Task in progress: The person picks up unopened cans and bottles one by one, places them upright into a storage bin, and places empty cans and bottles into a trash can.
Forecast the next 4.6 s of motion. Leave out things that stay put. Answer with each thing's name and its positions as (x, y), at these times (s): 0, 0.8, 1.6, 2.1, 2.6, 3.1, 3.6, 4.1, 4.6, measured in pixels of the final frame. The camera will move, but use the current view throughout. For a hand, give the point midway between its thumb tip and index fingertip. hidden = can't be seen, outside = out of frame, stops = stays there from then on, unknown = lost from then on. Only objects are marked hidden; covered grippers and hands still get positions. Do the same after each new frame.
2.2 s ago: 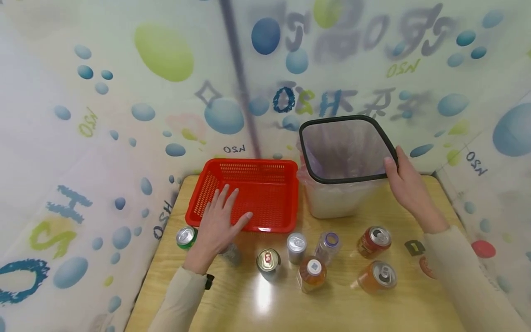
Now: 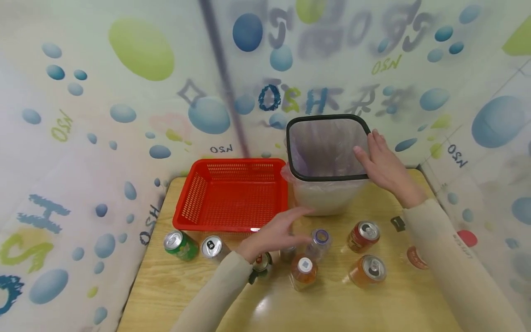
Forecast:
clear plastic bottle with purple neck: (319, 243) (320, 241) (318, 228) (312, 198) (310, 147) (317, 135) (321, 146) (318, 148) hidden
left hand: (310, 226) (326, 243) (324, 233) (321, 201) (318, 145) (320, 128) (322, 143) (319, 147) (301, 142)

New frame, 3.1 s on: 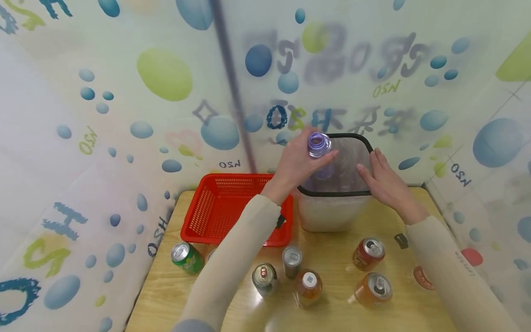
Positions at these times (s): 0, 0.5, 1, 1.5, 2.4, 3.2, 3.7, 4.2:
clear plastic bottle with purple neck: (320, 150) (325, 161) (322, 163) hidden hidden hidden hidden hidden
left hand: (323, 144) (326, 158) (323, 163) (306, 157) (293, 165) stops

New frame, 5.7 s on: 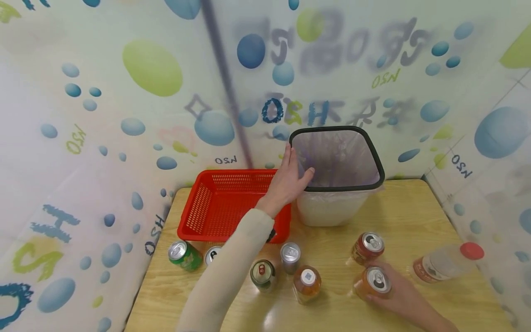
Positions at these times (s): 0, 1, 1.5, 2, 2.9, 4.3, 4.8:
orange soda can: (373, 283) (397, 213) (371, 166) (348, 161) (323, 183) stops
right hand: (362, 280) (393, 208) (369, 161) (344, 153) (341, 156) (388, 200) (376, 219)

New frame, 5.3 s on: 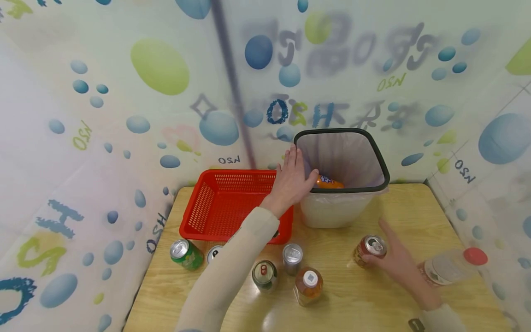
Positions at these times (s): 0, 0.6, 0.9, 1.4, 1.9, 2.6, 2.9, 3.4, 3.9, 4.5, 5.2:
red soda can: (370, 251) (371, 249) (377, 246) (391, 230) (396, 214) (379, 166) (365, 164) (354, 163) (354, 180) stops
right hand: (368, 236) (361, 245) (368, 241) (382, 225) (391, 210) (379, 159) (365, 156) (352, 161) (350, 158) (400, 168) (398, 197)

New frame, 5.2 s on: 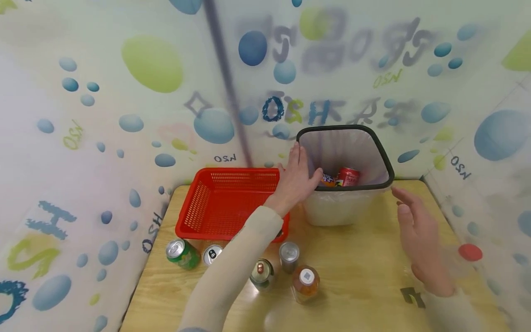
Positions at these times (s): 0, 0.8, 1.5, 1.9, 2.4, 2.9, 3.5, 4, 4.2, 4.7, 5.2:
white trash can with black rim and liner: (343, 175) (357, 175) stops
left hand: (308, 159) (321, 158) (309, 158) (288, 189) (271, 212) (255, 214) (250, 218) (253, 217) (252, 217) (247, 217) (174, 221)
right hand: (394, 195) (388, 203) (364, 216) (350, 220) (337, 225) (302, 222) (276, 205) (277, 207) (280, 206) stops

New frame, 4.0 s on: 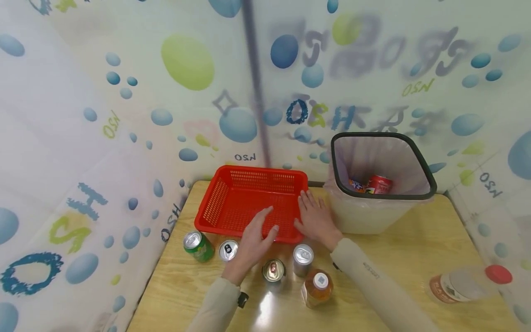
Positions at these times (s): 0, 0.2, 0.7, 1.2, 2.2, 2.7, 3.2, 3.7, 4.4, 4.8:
green soda can: (199, 245) (199, 245) (199, 245) (199, 245) (198, 245) (191, 245) (193, 216) (239, 191) (277, 187) (284, 185)
left hand: (271, 216) (270, 216) (266, 216) (196, 214) (191, 235) (185, 235) (189, 210) (238, 185) (280, 181) (286, 178)

